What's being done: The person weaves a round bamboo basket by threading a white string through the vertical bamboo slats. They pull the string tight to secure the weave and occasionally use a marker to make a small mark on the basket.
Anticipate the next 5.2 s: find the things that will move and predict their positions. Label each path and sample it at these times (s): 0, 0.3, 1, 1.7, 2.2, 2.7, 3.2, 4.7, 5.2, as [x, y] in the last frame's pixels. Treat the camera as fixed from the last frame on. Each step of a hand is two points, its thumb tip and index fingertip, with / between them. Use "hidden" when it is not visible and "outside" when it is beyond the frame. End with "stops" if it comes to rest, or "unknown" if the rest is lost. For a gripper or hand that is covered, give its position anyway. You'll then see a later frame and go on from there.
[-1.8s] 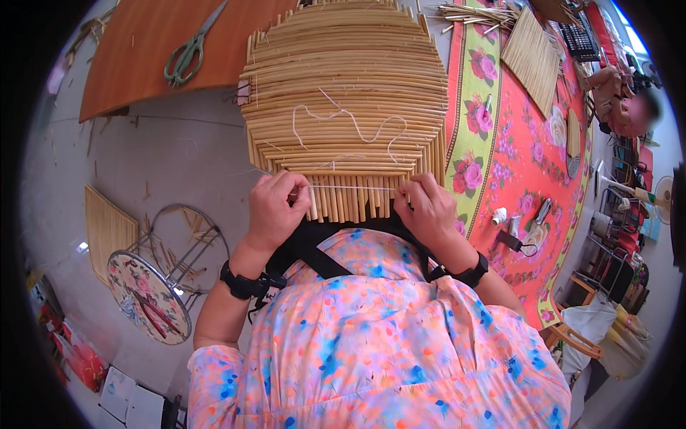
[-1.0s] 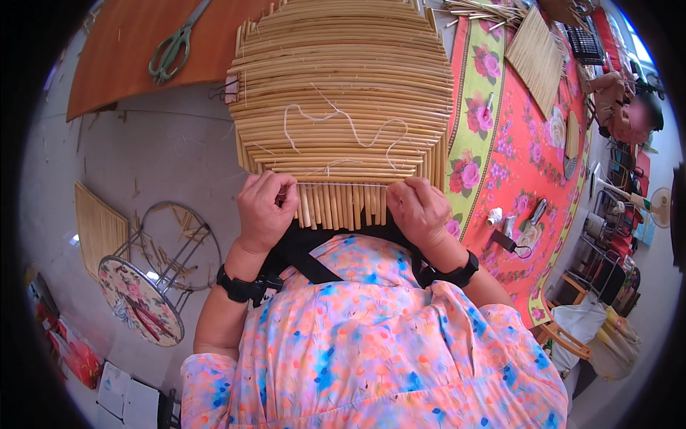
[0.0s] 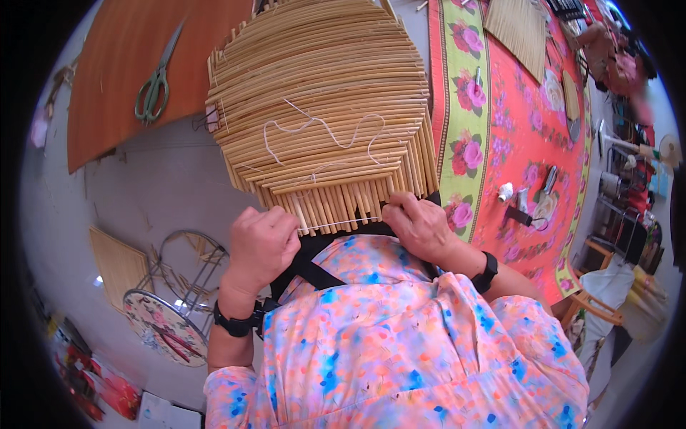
white string: [338, 223] [354, 216] [361, 214] [366, 215] [367, 218] [367, 220] [368, 222] stops
left hand: [290, 231]/[291, 229] [334, 214]/[332, 213] [356, 187]/[354, 184] [353, 207]/[353, 205] [355, 210]/[353, 210] stops

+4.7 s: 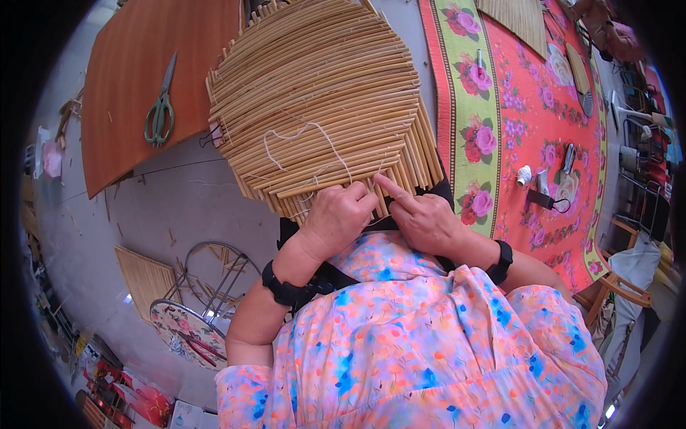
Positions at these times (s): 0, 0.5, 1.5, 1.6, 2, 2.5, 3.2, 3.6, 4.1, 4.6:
white string: [377, 222] [377, 222] [377, 222] [377, 222] [377, 221] [377, 219] [353, 208] [382, 214] hidden hidden
left hand: [368, 209]/[367, 206] [368, 207]/[366, 207] [363, 208]/[361, 205] [363, 208]/[361, 205] [363, 207]/[365, 203] [351, 209]/[352, 206] [321, 216]/[321, 215] [360, 219]/[359, 215] [357, 215]/[355, 215] [355, 216]/[353, 215]

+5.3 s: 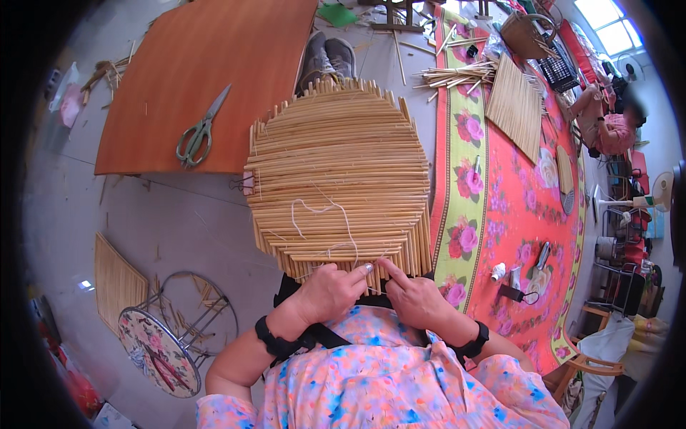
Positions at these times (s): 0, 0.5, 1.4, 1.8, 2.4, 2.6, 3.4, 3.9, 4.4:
white string: hidden hidden [300, 276] [300, 276] [301, 276] [301, 276] [346, 272] [340, 259] [342, 258]
left hand: [354, 291]/[354, 287] [351, 292]/[354, 287] [352, 290]/[356, 282] [352, 290]/[355, 283] [352, 288]/[357, 281] [352, 288]/[357, 281] [317, 269]/[316, 268] [301, 260]/[299, 261] [305, 258]/[300, 262]
right hand: [393, 295]/[395, 291] [394, 292]/[397, 289] [386, 257]/[392, 256] [386, 256]/[392, 255] [383, 257]/[391, 257] [384, 258]/[391, 257] [386, 255]/[392, 256] stops

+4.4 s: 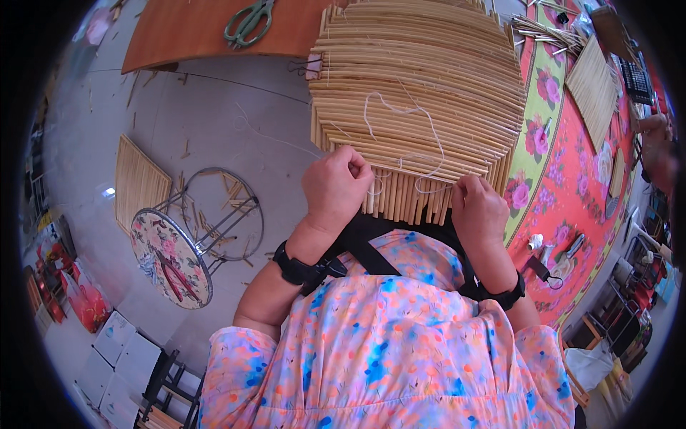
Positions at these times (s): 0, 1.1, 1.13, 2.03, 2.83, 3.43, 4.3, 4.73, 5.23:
white string: [407, 174] [409, 174] [409, 173] [409, 174] [400, 175] [394, 196] [262, 176] [238, 175] [238, 171]
left hand: [363, 165]/[358, 168] [364, 164]/[357, 169] [364, 163]/[357, 168] [363, 165]/[355, 171] [360, 165]/[354, 171] [352, 188]/[345, 190] [253, 193]/[248, 196] [230, 193]/[225, 197] [220, 194]/[216, 198]
right hand: [458, 181]/[462, 187] [458, 182]/[464, 187] [459, 182]/[464, 187] [458, 183]/[463, 187] [456, 190]/[460, 191] [451, 221]/[453, 219] [469, 195]/[476, 186] [459, 182]/[461, 177] [460, 181]/[462, 179]

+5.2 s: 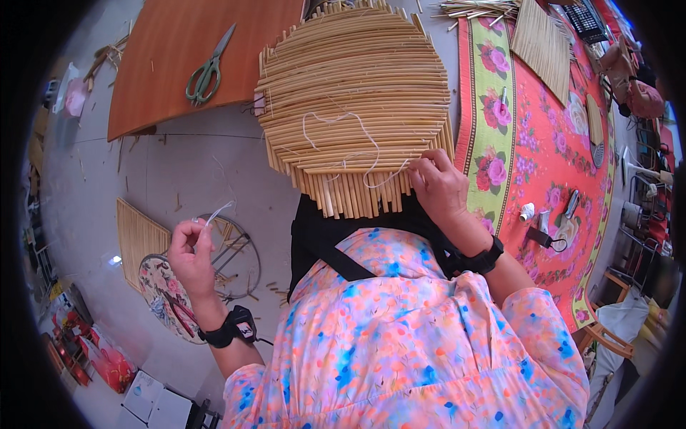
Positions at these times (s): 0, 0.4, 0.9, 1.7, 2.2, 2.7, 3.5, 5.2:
white string: [359, 119] [368, 122] [359, 107] [354, 119] [355, 118] [356, 118] [355, 119] [351, 130]
white string: [220, 210] [163, 264] [173, 297] [195, 237] [195, 237] [195, 237] hidden hidden
left hand: [205, 228]/[202, 232] [134, 293]/[135, 293] [157, 335]/[160, 335] [153, 253]/[135, 246] [400, 181]/[394, 167] [390, 169]/[388, 166] [383, 179]/[388, 172] [370, 180]/[380, 170]
right hand: [413, 169]/[413, 167] [422, 160]/[427, 159] [424, 154]/[428, 152] [407, 164]/[411, 164] [409, 168]/[413, 167] [407, 169]/[410, 167] [406, 171]/[412, 166] [403, 185]/[400, 164]

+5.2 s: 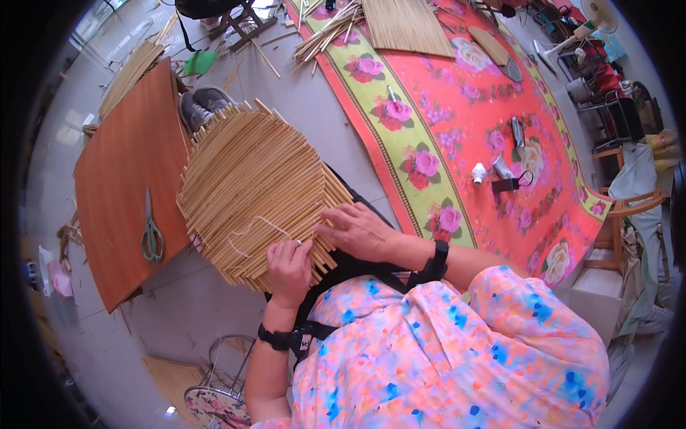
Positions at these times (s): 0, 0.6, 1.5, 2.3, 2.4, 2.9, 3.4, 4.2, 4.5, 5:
round woven bamboo panel: [260, 195] [267, 190] [279, 179] [279, 188] [279, 188] [278, 187] [278, 186] [274, 187] stops
white string: [266, 221] [270, 215] [270, 213] [273, 207] [273, 207] [273, 213] [276, 225] [270, 203] [245, 215] [245, 215]
white marker pen: [392, 95] [392, 95] [392, 95] [392, 95] [392, 95] [392, 95] [392, 95] [364, 84] [296, 176] [213, 270]
pink marker cap: hidden hidden hidden hidden hidden [392, 96] [392, 96] [375, 104] [334, 184] [351, 277]
left hand: [307, 248]/[308, 236] [310, 247]/[312, 236] [319, 240]/[322, 235] [323, 242]/[324, 235] [323, 243]/[326, 235] [323, 255]/[327, 241] [328, 259]/[334, 244] [331, 246]/[328, 230] [307, 220]/[295, 197] [222, 267]/[232, 260]
right hand: [335, 234]/[320, 221] [400, 138]/[400, 127] [353, 173]/[366, 168] [358, 182]/[364, 178] [359, 182]/[365, 180] [394, 116]/[398, 115] [402, 107]/[409, 104] [375, 101]/[371, 104] [336, 177]/[321, 184] [348, 276]/[351, 274]

